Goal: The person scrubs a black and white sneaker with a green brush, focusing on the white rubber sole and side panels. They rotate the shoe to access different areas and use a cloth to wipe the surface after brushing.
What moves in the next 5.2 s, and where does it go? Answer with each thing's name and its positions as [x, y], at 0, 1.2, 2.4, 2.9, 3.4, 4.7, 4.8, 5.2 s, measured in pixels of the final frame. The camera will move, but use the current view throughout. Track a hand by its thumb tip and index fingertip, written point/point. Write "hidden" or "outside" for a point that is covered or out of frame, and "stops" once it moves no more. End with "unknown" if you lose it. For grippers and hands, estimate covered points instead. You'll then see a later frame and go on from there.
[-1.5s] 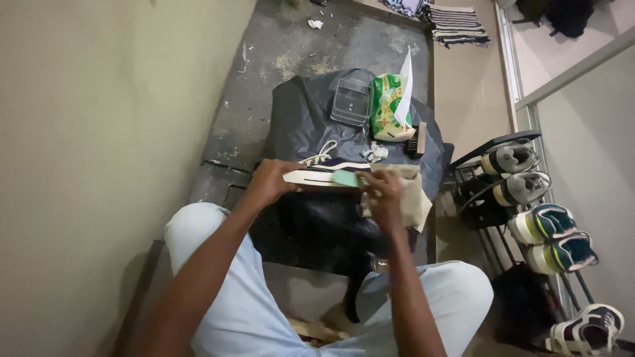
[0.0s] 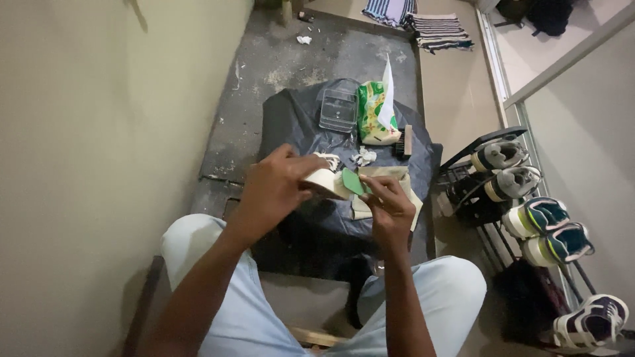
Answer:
black and white sneaker: [325, 179] [321, 176] [311, 173] [307, 172] stops
green brush: [357, 185] [361, 196] [343, 185] [345, 201] [331, 206] [340, 195] [336, 190] [343, 202]
left hand: [305, 198]/[323, 168] [321, 189]/[321, 157] [306, 170]/[307, 149] [302, 168]/[302, 147] [295, 166]/[296, 147] [296, 168]/[295, 148] [297, 168]/[297, 148] [294, 169]/[291, 149]
right hand: [360, 193]/[364, 173] [363, 209]/[367, 192] [349, 206]/[350, 187] [355, 226]/[354, 208] [344, 229]/[343, 214] [349, 222]/[350, 201] [345, 217]/[344, 198] [354, 231]/[352, 210]

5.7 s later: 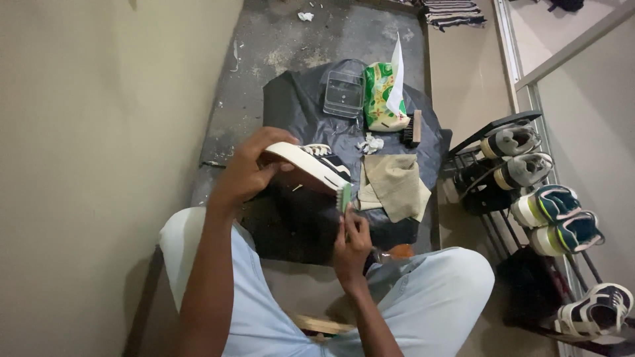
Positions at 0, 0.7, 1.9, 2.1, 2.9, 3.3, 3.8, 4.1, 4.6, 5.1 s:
black and white sneaker: [308, 168] [308, 169] [318, 133] [320, 134] [325, 134] [330, 135] [325, 148] stops
green brush: [345, 201] [362, 202] [338, 206] stops
crumpled white tissue: [370, 144] [370, 144] [369, 141] [369, 140] [323, 145] [339, 146] [337, 158] [344, 159] [345, 153] [343, 151]
left hand: [290, 164]/[298, 144] [295, 175]/[295, 154] [308, 149]/[300, 131] [308, 151]/[304, 132] [313, 157]/[313, 142] [318, 157]/[319, 140] [318, 167]/[315, 147] [314, 163]/[309, 146] [312, 162]/[307, 143] [310, 161]/[305, 142]
right hand: [343, 221]/[347, 204] [359, 219]/[364, 202] [370, 141]/[368, 136] [368, 148]/[370, 134] [321, 160]/[316, 147] [334, 155]/[336, 141] [335, 173]/[333, 159] [341, 171]/[341, 157] [342, 164]/[346, 149] [342, 162]/[339, 147]

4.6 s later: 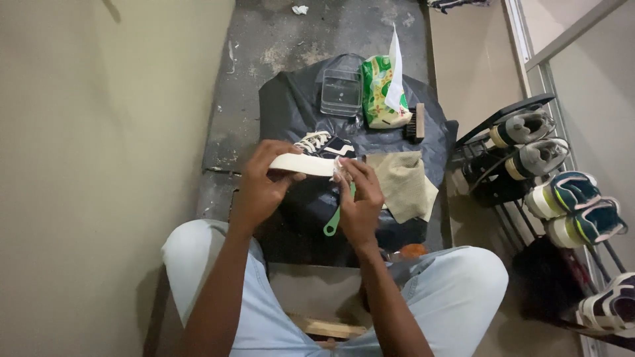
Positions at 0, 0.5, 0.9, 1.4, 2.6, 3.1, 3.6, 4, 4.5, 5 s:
black and white sneaker: [315, 157] [315, 157] [316, 156] [313, 156] [305, 161] [324, 146] [331, 147] [332, 149] [336, 148] [315, 148]
crumpled white tissue: [337, 169] [336, 166] [342, 163] [354, 159] [358, 166] [400, 170] [440, 174] [447, 173] [424, 171] [436, 172]
left hand: [306, 174]/[299, 155] [304, 174]/[297, 154] [301, 171]/[297, 153] [307, 174]/[300, 155] [278, 178]/[281, 155] [284, 162]/[293, 145] [289, 161]/[299, 147] [286, 169]/[294, 150] [349, 150]/[346, 132] [374, 124]/[364, 125]
right hand: [339, 173]/[343, 157] [339, 171]/[334, 156] [343, 174]/[339, 158] [349, 170]/[347, 158] [363, 166]/[360, 157] [401, 174]/[400, 155] [423, 181]/[426, 157] [422, 179]/[427, 158] [403, 174]/[402, 157] [410, 176]/[409, 159]

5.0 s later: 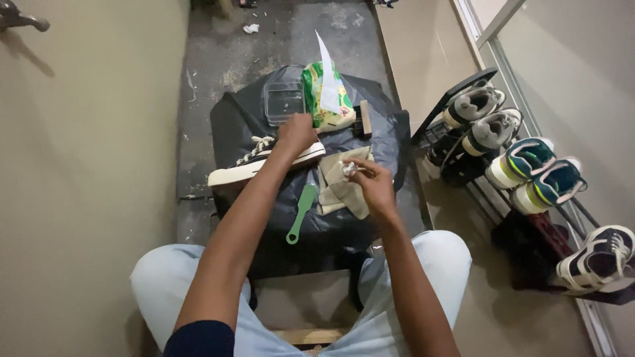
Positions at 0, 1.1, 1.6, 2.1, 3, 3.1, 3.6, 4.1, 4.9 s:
black and white sneaker: [264, 162] [262, 189] [260, 186] [259, 190] [251, 198] [252, 198] [245, 199] [231, 204] [226, 203]
crumpled white tissue: [349, 170] [299, 202] hidden hidden [275, 198] [277, 196] [284, 196] [279, 193] [283, 187]
left hand: [317, 130]/[308, 132] [260, 162]/[261, 161] [258, 160]/[261, 158] [252, 162]/[262, 156] [242, 171]/[254, 166] [241, 173]/[252, 166] [234, 172]/[245, 167] [228, 178]/[229, 171] [207, 177]/[208, 170]
right hand: [349, 175]/[345, 158] [310, 198]/[298, 188] [279, 209]/[249, 201] [277, 209]/[248, 202] [281, 199]/[275, 186] [282, 200]/[277, 186] [282, 197]/[281, 182] [279, 193]/[280, 184] [285, 185]/[284, 178]

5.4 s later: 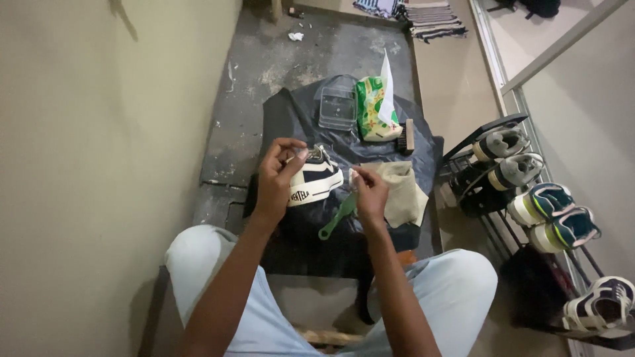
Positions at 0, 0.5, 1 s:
crumpled white tissue: [352, 177] [345, 171] [373, 157]
left hand: [307, 151]/[307, 145] [293, 145]/[294, 138] [317, 176]/[312, 177]
right hand: [355, 173]/[354, 166] [344, 170]/[343, 165] [370, 159]/[375, 155]

